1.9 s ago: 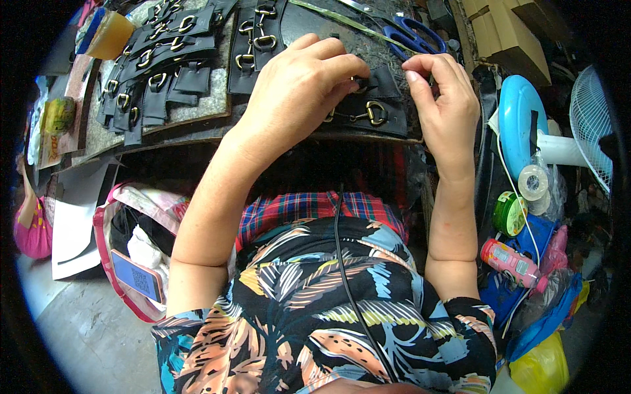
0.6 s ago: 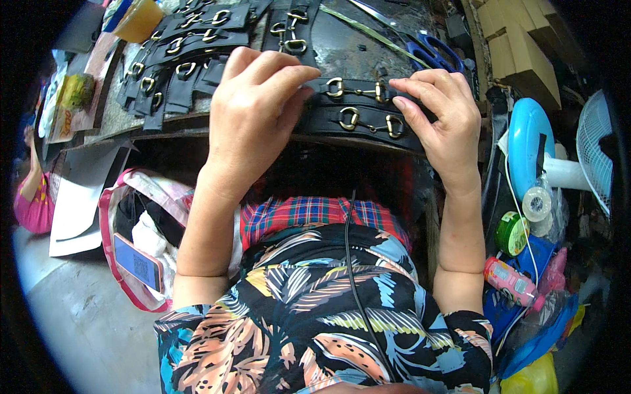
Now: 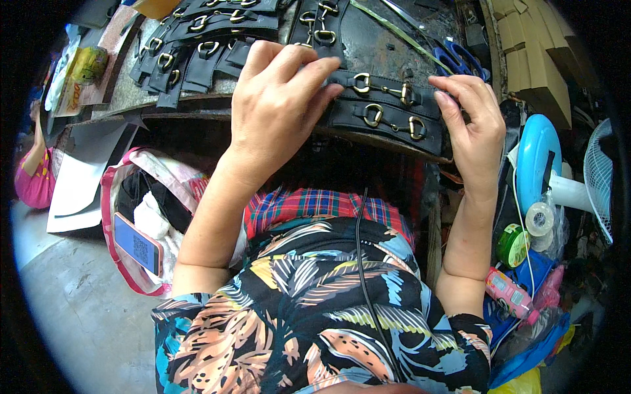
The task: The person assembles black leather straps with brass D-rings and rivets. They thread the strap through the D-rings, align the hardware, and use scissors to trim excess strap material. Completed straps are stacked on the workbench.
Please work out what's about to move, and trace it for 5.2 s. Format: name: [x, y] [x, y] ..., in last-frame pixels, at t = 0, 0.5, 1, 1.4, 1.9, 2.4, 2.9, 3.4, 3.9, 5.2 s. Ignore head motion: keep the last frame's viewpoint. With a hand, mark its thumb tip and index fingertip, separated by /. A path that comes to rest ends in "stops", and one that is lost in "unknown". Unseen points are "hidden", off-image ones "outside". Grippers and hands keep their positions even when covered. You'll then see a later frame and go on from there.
black leather strap with brass horsebit: [383, 91] [386, 93] [381, 81] [379, 84] [385, 85] [407, 95] [385, 82] [372, 77] [385, 83] [385, 82]
left hand: [330, 88]/[333, 68] [334, 89]/[345, 65] [342, 71]/[351, 45] [338, 69]/[344, 51] [340, 69]/[356, 50] [387, 93]/[403, 88] [365, 62]/[392, 50] [329, 85]/[331, 76] [331, 93]/[336, 76] [329, 92]/[341, 68]
right hand: [431, 94]/[432, 79] [430, 101]/[435, 90] [446, 90]/[433, 65] [433, 96]/[431, 78] [442, 91]/[442, 82] [425, 100]/[428, 94] [430, 102]/[431, 93] [369, 77]/[372, 63] [446, 96]/[446, 88] [431, 98]/[440, 101]

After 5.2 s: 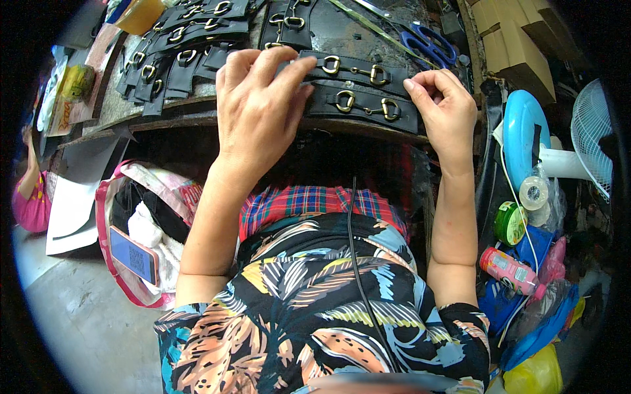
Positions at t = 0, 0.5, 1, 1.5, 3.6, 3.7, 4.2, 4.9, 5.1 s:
left hand: [303, 87]/[310, 61] [305, 80]/[324, 60] [309, 94]/[319, 79] [309, 98]/[319, 79] [324, 120]/[339, 102] [329, 119]/[339, 106] [332, 115]/[338, 102] [321, 100]/[324, 86] [322, 100]/[324, 87]
right hand: [404, 81]/[414, 85] [420, 85]/[421, 80] [413, 94]/[396, 83] [417, 90]/[401, 81] [395, 114]/[399, 97] [390, 118]/[397, 107] [396, 111]/[404, 108] [369, 106]/[376, 76] [378, 119]/[378, 95]

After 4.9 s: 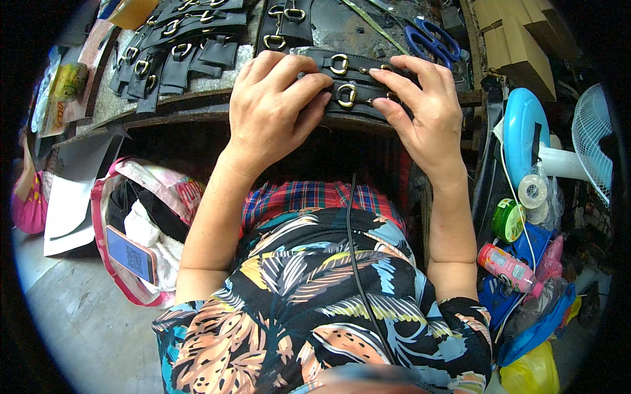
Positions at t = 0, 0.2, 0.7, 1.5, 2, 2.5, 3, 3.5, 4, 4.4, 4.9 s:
left hand: [321, 94]/[324, 81] [322, 95]/[325, 81] [321, 97]/[324, 81] [319, 95]/[324, 81] [320, 95]/[324, 80] [320, 96]/[325, 80] [330, 117]/[351, 100] [315, 113]/[323, 79] [319, 118]/[314, 82] stops
right hand: [371, 102]/[379, 72] [380, 115]/[380, 91] [385, 97]/[387, 75] [366, 104]/[377, 71] [373, 106]/[379, 79] [377, 120]/[368, 102] [390, 105]/[389, 84] [416, 109]/[424, 92] [400, 119]/[415, 101] stops

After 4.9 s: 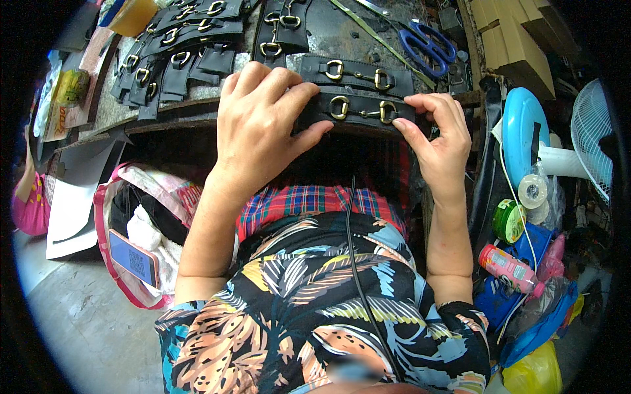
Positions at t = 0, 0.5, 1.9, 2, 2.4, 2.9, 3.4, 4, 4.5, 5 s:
black leather strap with brass horsebit: [358, 75] [359, 72] [320, 50] [314, 48] [313, 53] [313, 53] [313, 53] [313, 53] [313, 53] [282, 41]
black leather strap with brass horsebit: [363, 111] [360, 90] [328, 50] [328, 53] [328, 53] [328, 53] [328, 53] [328, 53] [328, 53] [290, 49]
pair of black leather straps with brass horsebits: [280, 26] [280, 26] [280, 26] [280, 26] [286, 40] [277, 32] [261, 33] [250, 21] [249, 6] outside
black leather strap with brass horsebit: hidden [199, 12] [199, 12] [199, 12] [199, 8] [192, 19] [187, 15] [174, 6] stops
left hand: [316, 123]/[311, 90] [331, 91]/[333, 47] [286, 55]/[277, 45] [289, 57]/[280, 49] [228, 32]/outside [202, 18]/[201, 12] [225, 22]/[211, 4] [247, 37]/[243, 2] [259, 41]/[264, 19] [269, 42]/[259, 7]
right hand: [399, 120]/[409, 104] [402, 89]/[397, 63] [349, 22]/[333, 13] [337, 10]/outside [309, 25]/outside [312, 17]/outside [275, 22]/[266, 8] [274, 22]/outside [307, 7]/outside [316, 33]/[304, 15]

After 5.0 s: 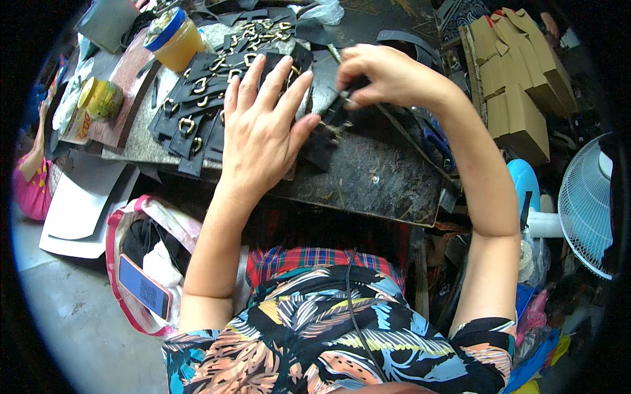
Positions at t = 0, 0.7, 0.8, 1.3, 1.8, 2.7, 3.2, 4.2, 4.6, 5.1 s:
black leather strap with brass horsebit: [325, 120] [305, 94] stops
black leather strap with brass horsebit: [333, 133] [318, 103] stops
pair of black leather straps with brass horsebits: [299, 69] [282, 84] stops
plain black leather strap: [409, 41] [413, 34] [406, 21] [396, 173] [399, 157] [379, 153] stops
plain black leather strap: hidden [415, 38] [412, 27] [397, 180] [406, 182] [376, 187] [377, 186] [380, 204] [384, 207] [384, 213]
blue-handled scissors: [424, 123] [424, 123] [424, 123] [424, 123] [424, 123] [424, 123] [424, 123] [434, 222] [400, 282] [402, 282]
left hand: [311, 116]/[307, 78] [319, 128]/[319, 111] [320, 127]/[321, 106] [371, 185]/[378, 158] [366, 170]/[371, 155] [352, 182]/[369, 161] [350, 183]/[358, 146] [365, 212]/[369, 165] [368, 220]/[371, 174] [364, 216]/[376, 183]
right hand: [351, 110]/[342, 88] [422, 40]/[410, 22] [427, 38]/[411, 20] [391, 185]/[394, 151] [400, 189]/[427, 162] [394, 189]/[387, 177] [404, 178]/[410, 161] [418, 261]/[420, 228] [412, 316]/[395, 293] [402, 314]/[397, 292]

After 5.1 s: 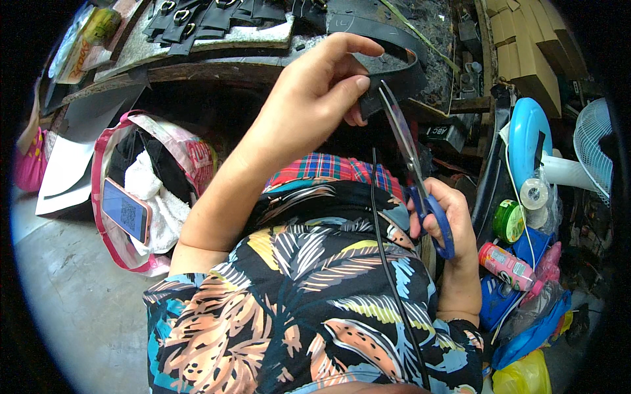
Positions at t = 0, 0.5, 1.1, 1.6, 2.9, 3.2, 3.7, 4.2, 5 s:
plain black leather strap: [391, 85] [392, 81] [391, 82] [390, 78] [404, 105] [379, 90] [359, 62] [359, 59] [362, 72]
blue-handled scissors: [417, 177] [415, 174] [418, 175] [418, 171] [488, 85] [470, 96] [413, 162] [418, 164] [418, 167]
left hand: [369, 83]/[380, 53] [366, 74]/[368, 45] [366, 78]/[372, 47] [365, 76]/[368, 46] [375, 84]/[375, 59] [381, 95]/[377, 85] [360, 62]/[359, 59] [360, 59]/[355, 56] [361, 70]/[361, 63]
right hand: [419, 222]/[409, 206] [399, 215]/[413, 200] [420, 213]/[411, 205] [407, 207]/[419, 197] [430, 118]/[448, 89] [415, 142]/[435, 114] [424, 215]/[406, 191] [424, 216]/[409, 191] [427, 210]/[408, 196]

